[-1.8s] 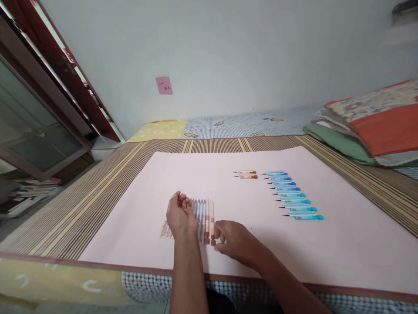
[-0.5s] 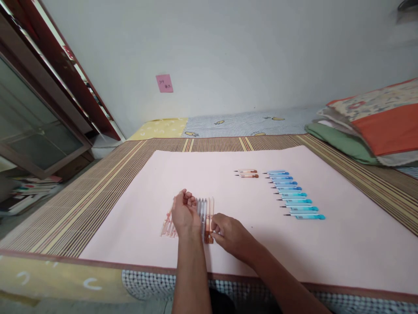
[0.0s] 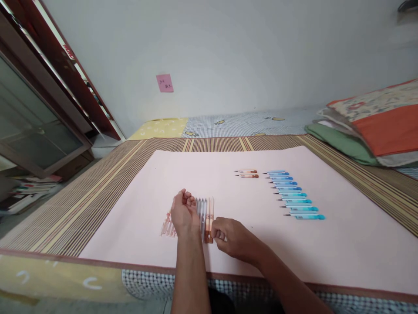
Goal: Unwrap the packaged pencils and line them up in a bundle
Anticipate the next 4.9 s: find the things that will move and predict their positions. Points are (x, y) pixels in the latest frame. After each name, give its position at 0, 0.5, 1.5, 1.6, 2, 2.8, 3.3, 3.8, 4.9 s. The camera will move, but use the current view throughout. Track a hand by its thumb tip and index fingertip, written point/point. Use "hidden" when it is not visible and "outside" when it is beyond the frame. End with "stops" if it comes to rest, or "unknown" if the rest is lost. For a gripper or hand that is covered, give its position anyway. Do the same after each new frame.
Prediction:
peach pen barrel with brown end: (250, 176) (250, 176) (251, 184) (250, 185) (250, 187) (257, 195) stops
white pen refill: (242, 175) (242, 175) (246, 178) (246, 179) (246, 182) (248, 189) (247, 190) (260, 168) (252, 182)
peach pen grip section: hidden hidden hidden hidden hidden (249, 186) (227, 188) (230, 189) (233, 188)
left hand: (184, 190)/(184, 191) (199, 185)/(199, 186) (217, 184)/(218, 187) (220, 184)/(221, 187) (226, 185)/(226, 187) (233, 188)/(233, 190) (222, 189)/(224, 190) (225, 190)/(226, 189) (229, 186)/(230, 187)
right hand: (224, 240)/(219, 241) (228, 219)/(225, 222) (255, 178)/(250, 181) (254, 179)/(251, 182) (255, 181)/(252, 180) (253, 187)/(252, 186) (254, 190)/(253, 190) (261, 168)/(262, 170) (268, 176)/(257, 180)

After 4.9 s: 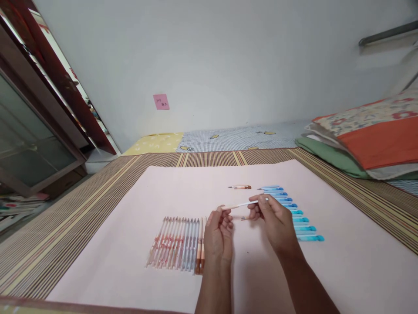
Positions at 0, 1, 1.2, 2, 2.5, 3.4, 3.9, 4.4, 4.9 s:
peach pen barrel with brown end: (248, 218) (248, 218) (248, 216) (265, 200) (257, 204) (256, 205) (260, 202) (259, 202) (256, 200)
white pen refill: (243, 204) (232, 199) (221, 203) (234, 203) (235, 206) (236, 209) hidden hidden hidden
peach pen grip section: (226, 208) (222, 208) (217, 208) (221, 209) (222, 209) (227, 212) (231, 211) (233, 210) (236, 211)
left hand: (222, 206)/(223, 207) (219, 210)/(222, 209) (215, 209)/(218, 207) (220, 211)/(221, 206) (219, 209)/(220, 207) (227, 207)/(227, 209) (228, 206)/(230, 206) (235, 211)/(231, 203) (236, 209)/(233, 213)
right hand: (259, 197)/(249, 200) (258, 199)/(250, 196) (256, 212)/(249, 209) (264, 201)/(264, 197) (256, 205)/(254, 202) (244, 207)/(241, 205) (246, 202)/(246, 210) (247, 201)/(250, 212) (252, 201)/(244, 199)

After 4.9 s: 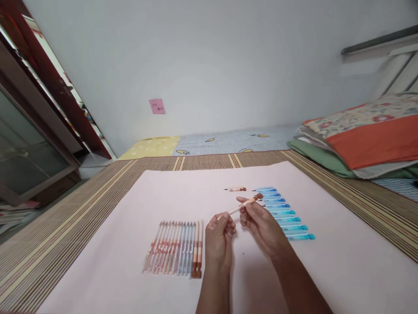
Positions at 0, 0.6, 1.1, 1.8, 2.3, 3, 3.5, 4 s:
peach pen barrel with brown end: (249, 202) (252, 202) (246, 200) (230, 211) (227, 210) (233, 212) (237, 214) (232, 230)
peach pen grip section: (231, 214) (236, 215) (234, 212) (212, 211) (207, 212) (210, 211) (212, 212) (220, 219)
left hand: (230, 212)/(229, 216) (232, 211)/(235, 220) (230, 211)/(231, 220) (213, 208)/(213, 208) (208, 208)/(210, 210) (213, 208)/(213, 211) (219, 208)/(218, 213) (217, 208)/(215, 219)
right hand: (245, 203)/(238, 201) (242, 205)/(241, 210) (241, 206)/(236, 203) (226, 217)/(221, 207) (243, 204)/(223, 208) (258, 201)/(225, 207) (262, 203)/(232, 210) (233, 223)/(233, 233)

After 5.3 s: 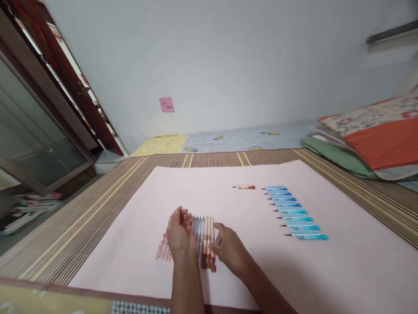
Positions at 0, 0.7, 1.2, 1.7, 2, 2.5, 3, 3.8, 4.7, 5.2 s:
left hand: (181, 210)/(180, 208) (181, 209)/(181, 209) (184, 208)/(183, 208) (187, 210)/(187, 211) (200, 268)/(205, 257) (211, 278)/(220, 261) (210, 277)/(216, 262) (209, 284)/(217, 264) (196, 287)/(203, 274) outside
right hand: (215, 245)/(211, 225) (214, 269)/(209, 235) (219, 267)/(206, 240) (220, 257)/(212, 250) (223, 258)/(213, 255) (217, 257)/(216, 254) (219, 257)/(215, 250) (219, 257)/(216, 250) (222, 251)/(221, 252) outside

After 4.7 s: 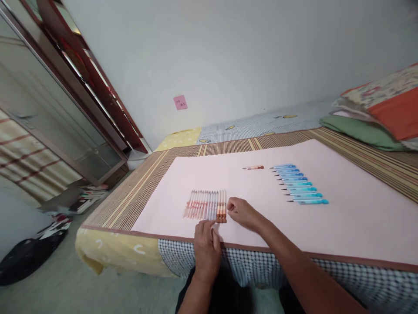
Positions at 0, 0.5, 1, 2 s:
left hand: (212, 230)/(217, 223) (222, 260)/(230, 257) (224, 228)/(228, 220) (249, 285)/(249, 278)
right hand: (232, 213)/(231, 213) (277, 261)/(276, 266) (302, 290)/(299, 290) (295, 287)/(294, 287)

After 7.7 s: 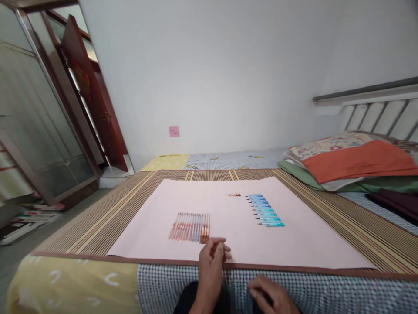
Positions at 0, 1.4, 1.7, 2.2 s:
peach pen barrel with brown end: (234, 194) (240, 223) stops
white pen refill: (228, 194) (231, 216) (232, 215) (232, 212)
left hand: (223, 241)/(226, 240) (212, 206)/(214, 205) (214, 207)/(216, 206) (218, 207)/(220, 208)
right hand: (252, 275)/(250, 283) (242, 221)/(238, 221) (246, 218)/(241, 220) (249, 218)/(245, 220)

